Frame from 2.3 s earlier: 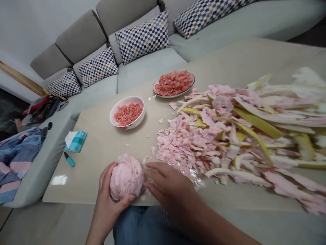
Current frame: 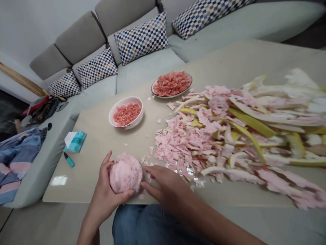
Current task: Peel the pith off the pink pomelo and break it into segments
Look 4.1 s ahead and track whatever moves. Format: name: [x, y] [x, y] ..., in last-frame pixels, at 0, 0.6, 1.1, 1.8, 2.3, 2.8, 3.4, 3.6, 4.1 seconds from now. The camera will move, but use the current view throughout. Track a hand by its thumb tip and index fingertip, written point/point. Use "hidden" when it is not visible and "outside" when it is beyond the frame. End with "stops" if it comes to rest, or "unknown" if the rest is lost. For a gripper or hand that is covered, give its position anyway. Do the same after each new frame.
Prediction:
left hand: [131, 186]/[115, 161] [129, 188]/[123, 164] [129, 189]/[122, 164] [129, 191]/[121, 164] [130, 195]/[121, 162] [121, 194]/[112, 160] [127, 192]/[115, 163] stops
right hand: [146, 179]/[142, 173] [146, 173]/[142, 176] [145, 178]/[144, 184] [148, 157]/[141, 159] [142, 172]/[141, 175] [160, 150]/[157, 149] [137, 175]/[137, 178] [137, 171]/[137, 175] [159, 154]/[150, 152]

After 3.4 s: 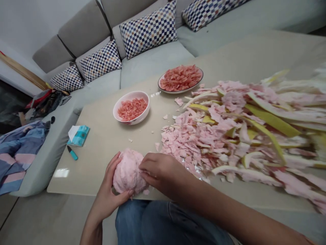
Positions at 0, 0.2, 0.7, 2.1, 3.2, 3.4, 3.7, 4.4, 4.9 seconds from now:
peeled pink pomelo: [129, 172] [129, 172] [131, 173] [138, 167] [134, 178] [137, 172] [137, 171] [134, 167] [136, 166]
left hand: [132, 188]/[121, 158] [132, 188]/[121, 159] [132, 189]/[120, 159] [142, 177]/[129, 154] [135, 171]/[135, 152] [132, 157]/[131, 150] [131, 155]/[129, 151] [130, 156]/[126, 150] [130, 157]/[124, 150]
right hand: [143, 171]/[142, 174] [143, 167]/[143, 171] [167, 150]/[157, 148] [141, 157]/[141, 164] [169, 150]/[162, 148] [162, 169]/[158, 169] [148, 175]/[149, 176] [151, 165]/[148, 169] [160, 163]/[154, 161]

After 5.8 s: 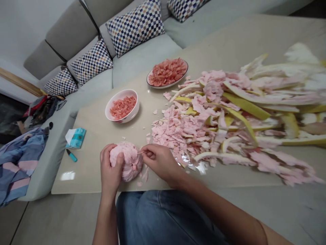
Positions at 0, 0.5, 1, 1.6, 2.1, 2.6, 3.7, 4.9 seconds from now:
peeled pink pomelo: [127, 161] [126, 162] [120, 168] [118, 169] [118, 167] stops
left hand: [120, 152]/[117, 147] [120, 155]/[116, 147] [108, 171]/[108, 157] [115, 177]/[107, 158] [118, 179]/[111, 156] [119, 180]/[112, 156] [124, 175]/[115, 156] [122, 174]/[113, 160]
right hand: [145, 155]/[139, 155] [139, 160]/[136, 150] [158, 143]/[149, 142] [155, 147]/[150, 150] [132, 172]/[131, 167] [132, 166]/[131, 169] [133, 163]/[132, 167] [157, 142]/[152, 143]

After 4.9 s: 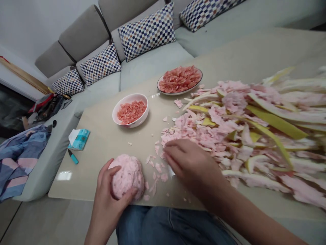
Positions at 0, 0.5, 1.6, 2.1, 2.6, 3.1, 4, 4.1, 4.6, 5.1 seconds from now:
left hand: [129, 185]/[120, 168] [130, 184]/[117, 163] [130, 189]/[119, 166] [130, 190]/[120, 166] [129, 189]/[120, 166] [128, 196]/[114, 171] [130, 185]/[120, 163] [131, 185]/[121, 163] [130, 185]/[120, 164] [130, 190]/[119, 166]
right hand: [170, 153]/[164, 153] [139, 172]/[138, 173] [141, 169]/[132, 168] [137, 174]/[139, 175] [162, 156]/[154, 158] [180, 149]/[177, 153] [145, 181]/[148, 190] [145, 181]/[147, 189] [159, 165]/[154, 167] [143, 172]/[139, 172]

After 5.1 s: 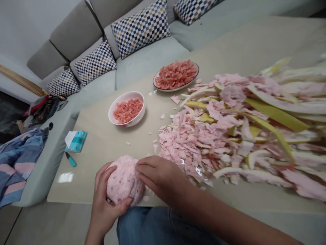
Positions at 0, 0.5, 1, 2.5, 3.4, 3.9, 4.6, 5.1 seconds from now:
peeled pink pomelo: [125, 181] [125, 181] [127, 181] [125, 182] [121, 187] [115, 180] [119, 181] [116, 180]
left hand: [128, 193]/[116, 168] [130, 191]/[119, 167] [130, 192]/[119, 168] [132, 196]/[116, 169] [121, 201]/[105, 178] [105, 188]/[100, 166] [114, 193]/[103, 168] [106, 192]/[101, 166]
right hand: [141, 173]/[137, 173] [142, 173]/[138, 175] [143, 155]/[139, 158] [133, 166]/[136, 166] [195, 143]/[183, 143] [128, 170]/[126, 167] [138, 165]/[136, 170] [133, 164]/[127, 161]

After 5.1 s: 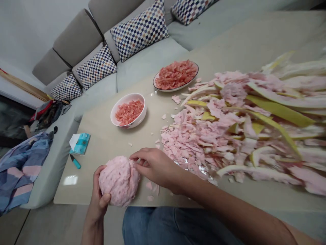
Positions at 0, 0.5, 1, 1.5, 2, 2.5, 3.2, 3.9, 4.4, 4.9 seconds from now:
peeled pink pomelo: [120, 180] [119, 181] [122, 172] [127, 171] [130, 174] [127, 174] [130, 171] [133, 165] [132, 171] [132, 173]
left hand: [110, 192]/[105, 167] [108, 193]/[104, 168] [108, 171]/[108, 158] [113, 174]/[112, 164] [133, 188]/[117, 165] [132, 188]/[117, 163] [135, 186]/[115, 162] [139, 173]/[129, 153] [138, 181]/[126, 158] [136, 180]/[120, 157]
right hand: [136, 165]/[130, 161] [139, 152]/[138, 154] [152, 151]/[150, 152] [169, 147]/[168, 149] [147, 184]/[138, 161] [138, 180]/[130, 158] [142, 180]/[143, 182] [151, 158]/[150, 162] [167, 153]/[162, 152] [144, 176]/[132, 155]

